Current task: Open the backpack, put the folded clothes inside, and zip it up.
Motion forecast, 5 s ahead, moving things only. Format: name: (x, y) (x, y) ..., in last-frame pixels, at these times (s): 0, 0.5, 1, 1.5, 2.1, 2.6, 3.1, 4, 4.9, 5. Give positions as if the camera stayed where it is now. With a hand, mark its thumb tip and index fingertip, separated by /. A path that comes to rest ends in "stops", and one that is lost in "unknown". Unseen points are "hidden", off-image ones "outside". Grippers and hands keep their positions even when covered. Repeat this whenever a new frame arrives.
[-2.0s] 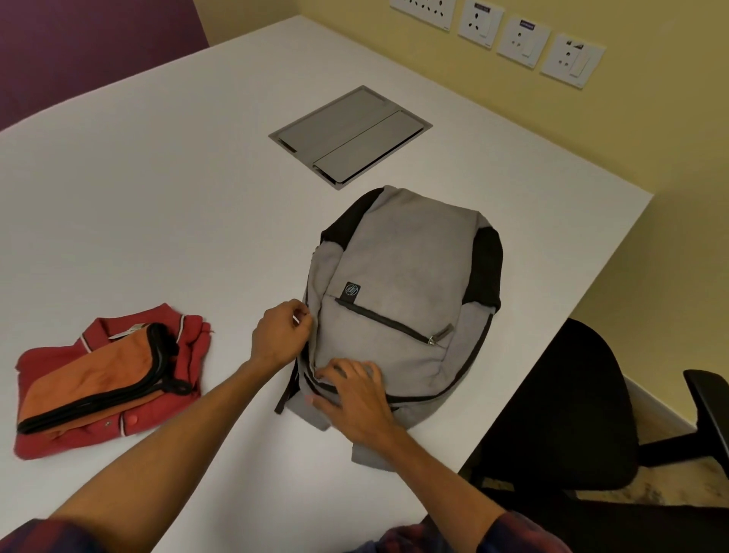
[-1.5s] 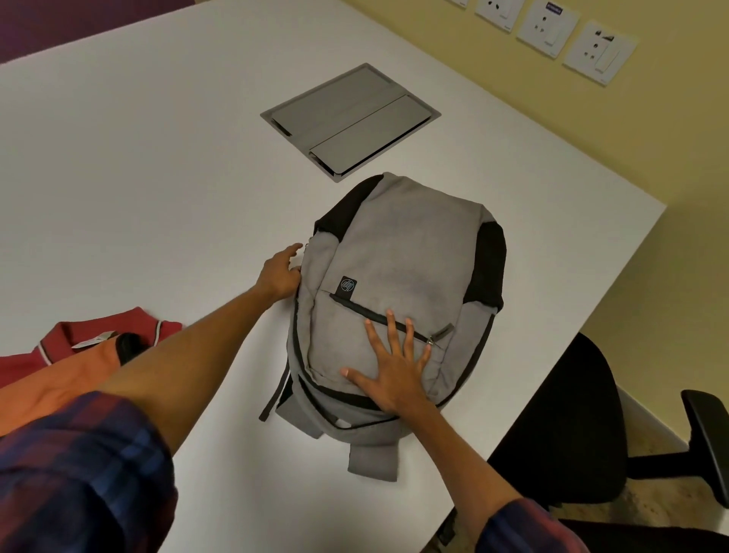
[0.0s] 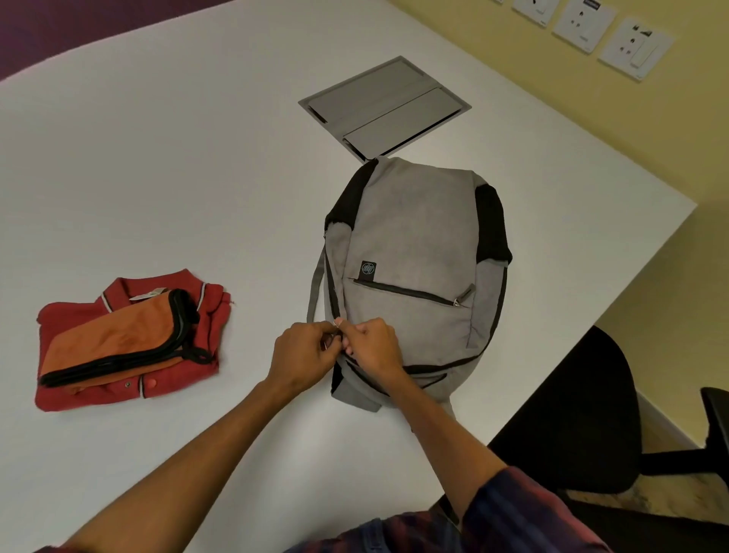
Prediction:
gray backpack: (412, 279) (415, 282) (410, 280) (412, 277) (407, 282) (409, 272) (409, 272) (409, 272) (382, 293) (386, 286)
folded red and orange clothes: (128, 340) (128, 340) (128, 340) (128, 340) (128, 340) (128, 340) (140, 335) (121, 318) (440, 242) (467, 239)
left hand: (342, 335)/(341, 336) (342, 309)/(334, 326) (421, 368)/(414, 351) (418, 297)/(420, 307) (399, 334)/(399, 338) (263, 358)/(273, 358) (114, 416)/(125, 417) (126, 346)/(52, 316) (382, 375)/(377, 334) (383, 371)/(382, 345)
right hand: (337, 318)/(340, 348) (343, 337)/(354, 357) (441, 362)/(444, 371) (521, 298)/(522, 313) (497, 278)/(493, 273) (298, 327)/(292, 315) (143, 393)/(125, 334) (86, 320)/(101, 290) (447, 228)/(440, 220) (483, 221)/(474, 214)

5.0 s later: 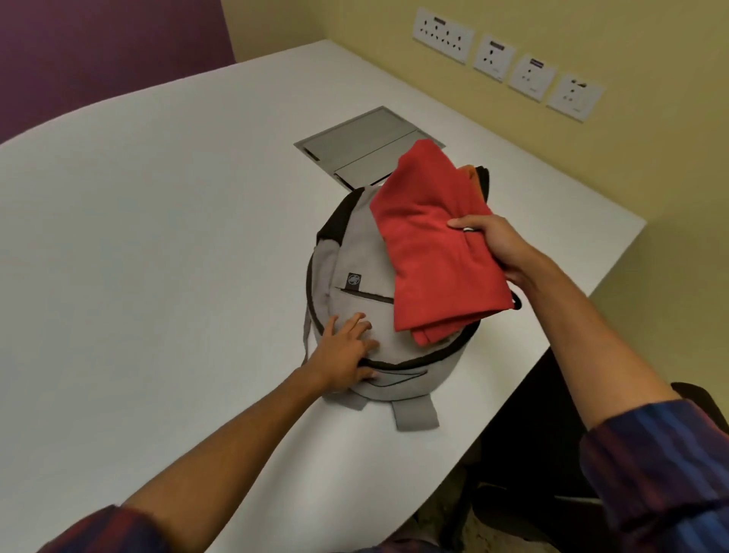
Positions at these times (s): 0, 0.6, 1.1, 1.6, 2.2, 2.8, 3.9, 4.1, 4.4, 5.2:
gray backpack: (376, 296) (384, 307) (402, 270) (398, 280) (392, 282) (393, 292) (378, 290) (374, 285) (382, 291) (391, 286)
folded red and orange clothes: (442, 245) (479, 177) (394, 305) (415, 324) (443, 349) hidden hidden hidden hidden hidden
left hand: (375, 367)/(373, 346) (428, 161)/(423, 169) (442, 185)/(436, 196) (414, 330)/(384, 338) (332, 312)/(332, 312) (350, 373)/(356, 354) (480, 280)/(484, 273) (477, 279)/(490, 268) (480, 278)/(481, 277) (478, 326)/(468, 328)
right hand: (451, 225)/(445, 223) (462, 263)/(485, 204) (360, 336)/(375, 289) (393, 329)/(402, 307) (458, 311)/(463, 321) (458, 363)/(456, 362) (482, 291)/(477, 287) (483, 294)/(480, 295) (497, 289)/(494, 293) (455, 379)/(452, 378)

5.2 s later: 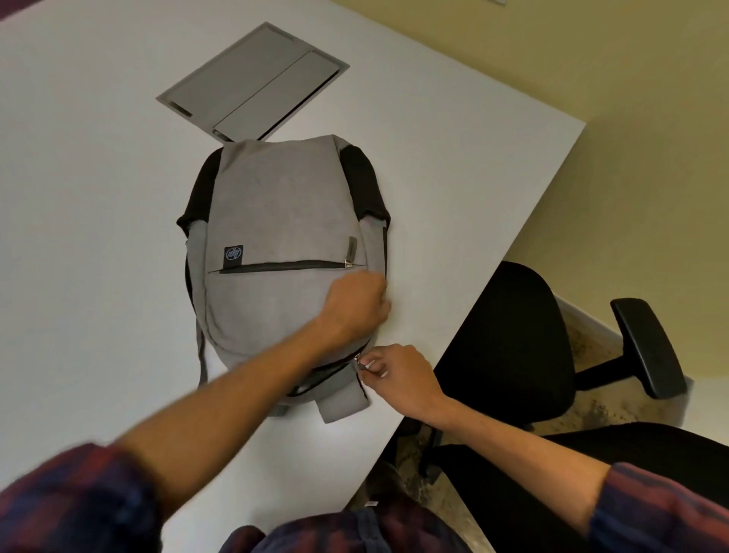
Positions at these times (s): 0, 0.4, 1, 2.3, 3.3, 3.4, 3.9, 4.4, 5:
gray backpack: (287, 268) (289, 266) (293, 271) (298, 276) (304, 278) (306, 276) (342, 238) (419, 174) (419, 157)
left hand: (381, 305)/(369, 310) (355, 360)/(343, 384) (257, 376)/(261, 385) (188, 305)/(195, 298) (221, 275)/(199, 271) (233, 278)/(208, 269) (281, 217)/(259, 186) (383, 135)/(354, 116) (402, 193)/(393, 129)
right hand: (361, 372)/(360, 368) (364, 358)/(357, 372) (377, 337)/(386, 356) (228, 344)/(236, 353) (342, 244)/(381, 221) (344, 243)/(391, 229) (414, 219)/(418, 215) (479, 170)/(503, 167) (424, 191)/(472, 149)

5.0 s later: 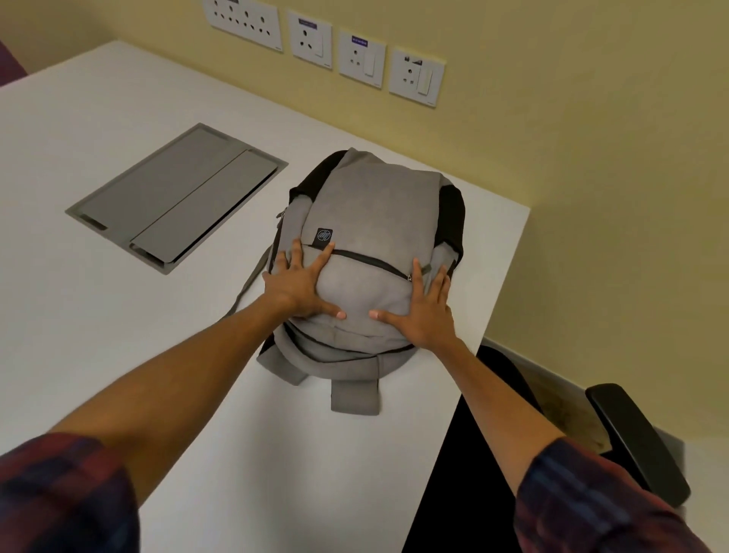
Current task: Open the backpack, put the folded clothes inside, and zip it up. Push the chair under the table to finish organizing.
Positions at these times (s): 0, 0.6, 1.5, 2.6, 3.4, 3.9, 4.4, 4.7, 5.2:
black office chair: (484, 473) (484, 473) (484, 473) outside outside outside outside outside (481, 491)
left hand: (345, 315)/(331, 243) (328, 363)/(324, 364) unknown
right hand: (371, 312)/(419, 259) (433, 354)/(431, 353) outside unknown

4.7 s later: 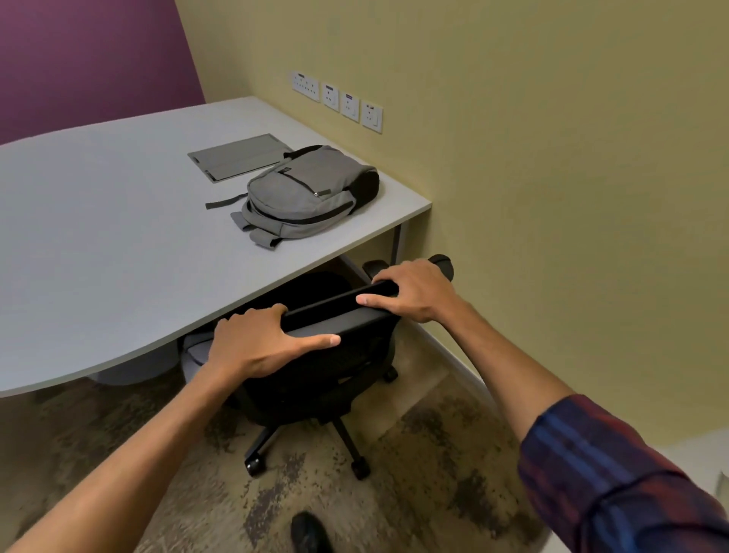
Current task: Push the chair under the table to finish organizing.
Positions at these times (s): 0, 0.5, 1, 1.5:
black office chair: (319, 353) (306, 286) (307, 252) (314, 245)
left hand: (336, 337)/(293, 299) (322, 254)/(282, 270) (313, 215)/(279, 240) (298, 209)/(273, 226)
right hand: (357, 291)/(370, 285) (337, 227)/(348, 230) (327, 197)/(341, 206) (323, 199)/(327, 204)

